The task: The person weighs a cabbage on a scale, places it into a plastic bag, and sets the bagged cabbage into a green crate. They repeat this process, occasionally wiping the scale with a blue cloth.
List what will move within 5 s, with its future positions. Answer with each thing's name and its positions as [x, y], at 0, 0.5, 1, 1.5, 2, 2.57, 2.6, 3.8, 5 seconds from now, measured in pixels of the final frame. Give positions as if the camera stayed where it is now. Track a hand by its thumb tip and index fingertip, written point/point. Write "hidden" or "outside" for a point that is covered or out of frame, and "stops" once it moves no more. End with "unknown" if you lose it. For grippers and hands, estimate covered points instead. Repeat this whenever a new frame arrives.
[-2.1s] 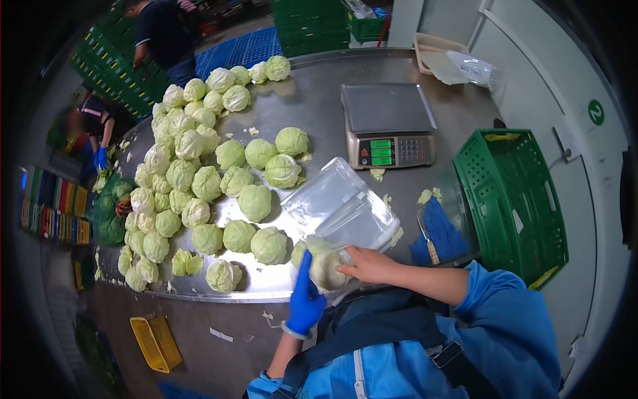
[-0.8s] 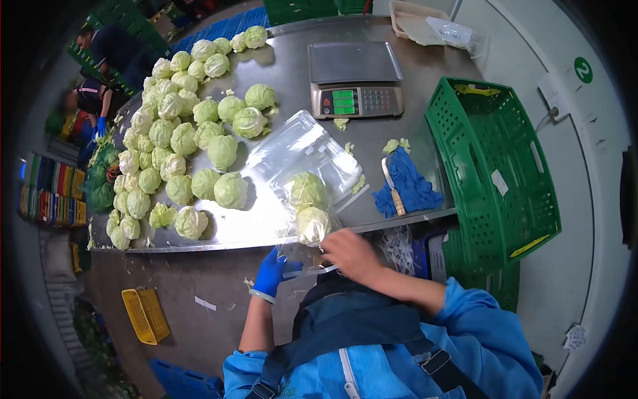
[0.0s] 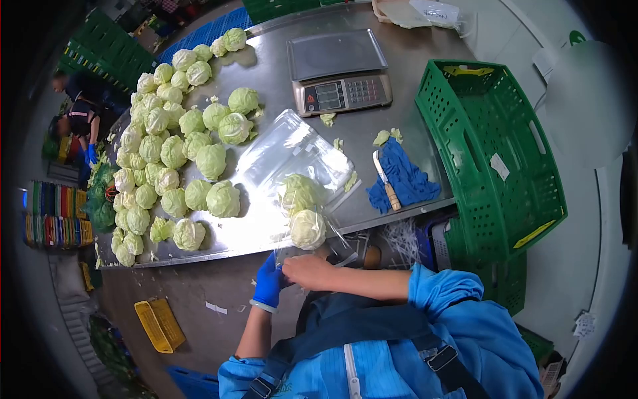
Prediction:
clear bag of two cabbages: [304, 212] [303, 214] [301, 215] [301, 214] [302, 215] [300, 212] [300, 212] [293, 222] [340, 115]
left hand: [285, 267]/[280, 249] [288, 268]/[279, 248] [283, 270]/[276, 251] [281, 269]/[274, 251] [280, 268]/[274, 252] [270, 273]/[263, 250] [268, 273]/[263, 250] [269, 227]/[277, 228] [341, 115]/[326, 101]
right hand: [289, 281]/[290, 273] [320, 280]/[319, 272] [316, 286]/[320, 278] [333, 282]/[333, 275] [290, 286]/[290, 280] [367, 248]/[354, 238] [358, 246]/[344, 237] [311, 207]/[319, 207] [353, 112]/[358, 99]

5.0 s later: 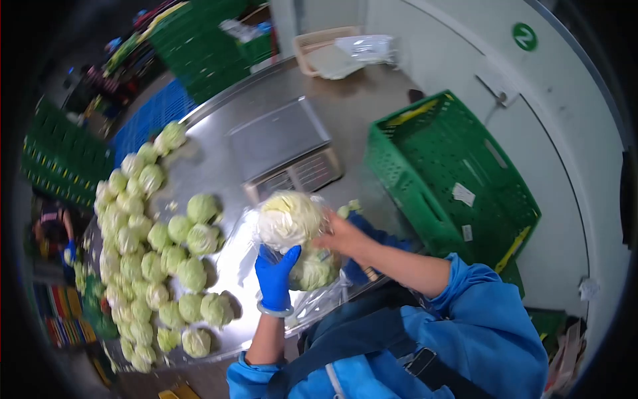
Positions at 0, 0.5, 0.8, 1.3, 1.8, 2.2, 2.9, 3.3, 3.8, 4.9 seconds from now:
clear bag of two cabbages: [297, 237] [453, 131] [441, 135] [438, 128] stops
pale wrinkled cabbage: [162, 145] [162, 145] [162, 145] [162, 145] [162, 145] [162, 145] [162, 145] [167, 142] [172, 153] [301, 126]
clear plastic bag: hidden hidden hidden [264, 259] [249, 261] [234, 268] [247, 263] [241, 242] [248, 251] [254, 275]
left hand: [299, 250]/[280, 230] [325, 222]/[322, 212] [308, 285]/[302, 279] [284, 281]/[269, 272] [279, 284]/[277, 282] [235, 300]/[235, 295] [245, 282]/[247, 278] [232, 267]/[235, 264] [238, 272]/[242, 270] [255, 288]/[259, 289]
right hand: [308, 241]/[309, 214] [460, 128]/[457, 121] [446, 125]/[443, 126] [410, 151]/[407, 139] [284, 270]/[290, 275] [253, 299]/[250, 299] [165, 185]/[151, 167] [167, 152]/[149, 145] [165, 166]/[146, 161] [169, 273]/[154, 259]

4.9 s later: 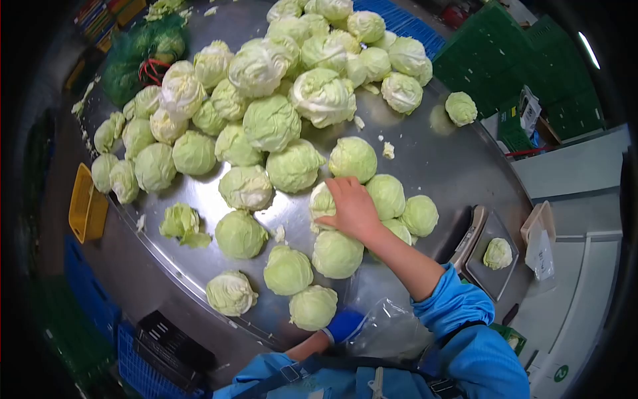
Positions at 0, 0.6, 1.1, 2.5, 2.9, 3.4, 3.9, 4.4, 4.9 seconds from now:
pale wrinkled cabbage: [497, 253] [497, 253] [497, 253] [497, 253] [497, 253] [497, 253] [490, 262] [461, 297] [368, 348]
smooth green cabbage: [288, 269] [283, 272] [455, 250] [486, 296] [402, 362] [411, 363] [418, 349] [414, 348] [408, 350]
clear plastic bag: [389, 327] [386, 302] [386, 314] [411, 337] [419, 347] [427, 358] [433, 353] [430, 354] [419, 364]
left hand: [364, 324]/[362, 325] [359, 323]/[368, 307] [361, 323]/[362, 320] [398, 359]/[410, 351] [401, 380]/[414, 357] [398, 392]/[434, 376] [414, 381]/[447, 351] [414, 373]/[447, 346] [393, 390]/[431, 372]
right hand: [325, 220]/[330, 180] [289, 295]/[275, 257] [459, 284]/[491, 246] [514, 316]/[503, 301] [427, 381]/[424, 356] [417, 390]/[433, 365] [510, 304]/[530, 298] [517, 332]/[508, 319] [435, 379]/[417, 365]

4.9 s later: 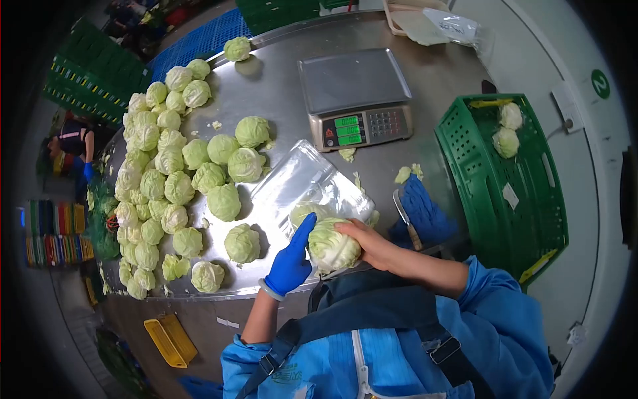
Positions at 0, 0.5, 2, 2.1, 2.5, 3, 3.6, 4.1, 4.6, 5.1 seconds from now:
pale wrinkled cabbage: [334, 245] [327, 249] [303, 232] [309, 232] [334, 260] [337, 262] [339, 266] [348, 267] [353, 258] [353, 259]
smooth green cabbage: [307, 217] [311, 220] hidden hidden [318, 235] [319, 237] [317, 243] [324, 243] [329, 237] [332, 238]
clear plastic bag: [324, 221] [325, 229] [305, 252] [318, 245] [330, 258] [333, 260] [331, 262] [339, 260] [342, 250] [344, 251]
left hand: [303, 262]/[313, 218] [309, 270]/[304, 232] [252, 273]/[257, 253] [270, 272]/[279, 264] [314, 298]/[296, 285] [319, 304]/[311, 290] [325, 303]/[317, 289] [320, 312]/[316, 294] [350, 299]/[357, 284] [346, 282]/[351, 277]
right hand: [339, 223]/[334, 224] [359, 240]/[344, 237] [341, 241]/[348, 246] [354, 256]/[360, 256] [375, 286]/[382, 286] [330, 316]/[330, 311] [337, 320]/[339, 315] [413, 278]/[402, 268] [385, 272]/[380, 264] [382, 276]/[376, 268]

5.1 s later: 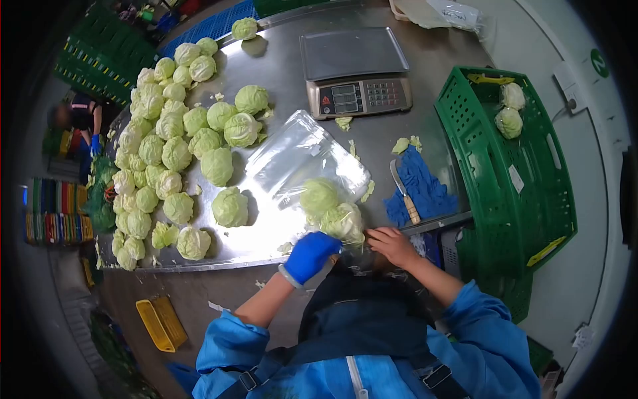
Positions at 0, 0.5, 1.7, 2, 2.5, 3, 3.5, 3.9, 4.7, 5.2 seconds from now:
pale wrinkled cabbage: [342, 223] [315, 236] [297, 238] [308, 243] [302, 253] [294, 255] [300, 244] [296, 242] [302, 241] [303, 233]
clear plastic bag: [332, 214] [306, 233] [299, 238] [307, 243] [299, 254] [297, 256] [305, 246] [294, 244] [308, 243] [303, 232]
left hand: [332, 249]/[338, 243] [253, 233]/[260, 227] [288, 253]/[290, 243] [301, 254]/[303, 243] [281, 243]/[281, 233] [284, 242]/[299, 238] [284, 236]/[302, 230] [286, 232]/[305, 230] [284, 239]/[300, 233] [259, 234]/[269, 226]
right hand: [375, 250]/[368, 241] [349, 215]/[338, 219] [369, 250]/[359, 245] [367, 240]/[355, 236] [339, 244]/[331, 234] [326, 255]/[322, 247] [297, 220]/[296, 212] [327, 243]/[330, 240] [366, 190]/[362, 179] [358, 209]/[356, 216]

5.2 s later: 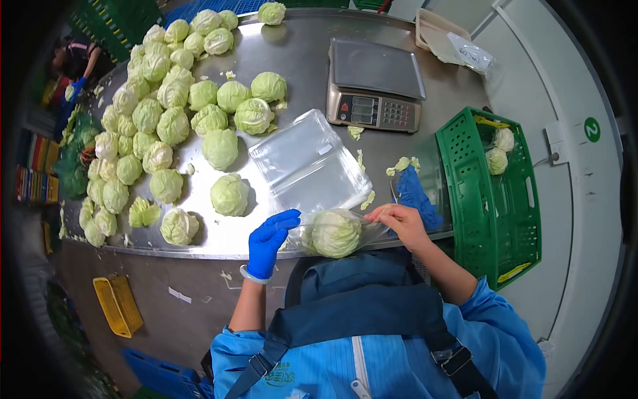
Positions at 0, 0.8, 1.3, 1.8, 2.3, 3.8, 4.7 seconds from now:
pale wrinkled cabbage: [336, 233] [334, 240] [331, 233] [326, 215] [337, 228] [336, 238] [525, 137]
smooth green cabbage: hidden [318, 217] [312, 214] hidden hidden hidden [507, 167]
clear plastic bag: [336, 232] [325, 231] [322, 225] [319, 217] [329, 226] [333, 236] [519, 145]
left hand: [286, 230]/[295, 222] [303, 263]/[300, 253] [300, 258]/[296, 252] [253, 241]/[269, 239] [286, 242]/[284, 244] [314, 235]/[310, 220] [498, 184]/[503, 146]
right hand: [382, 217]/[378, 223] [366, 230]/[367, 235] [357, 239]/[357, 216] [364, 200]/[359, 200] [366, 203]/[363, 207] [338, 250]/[336, 214] [532, 158]/[518, 140]

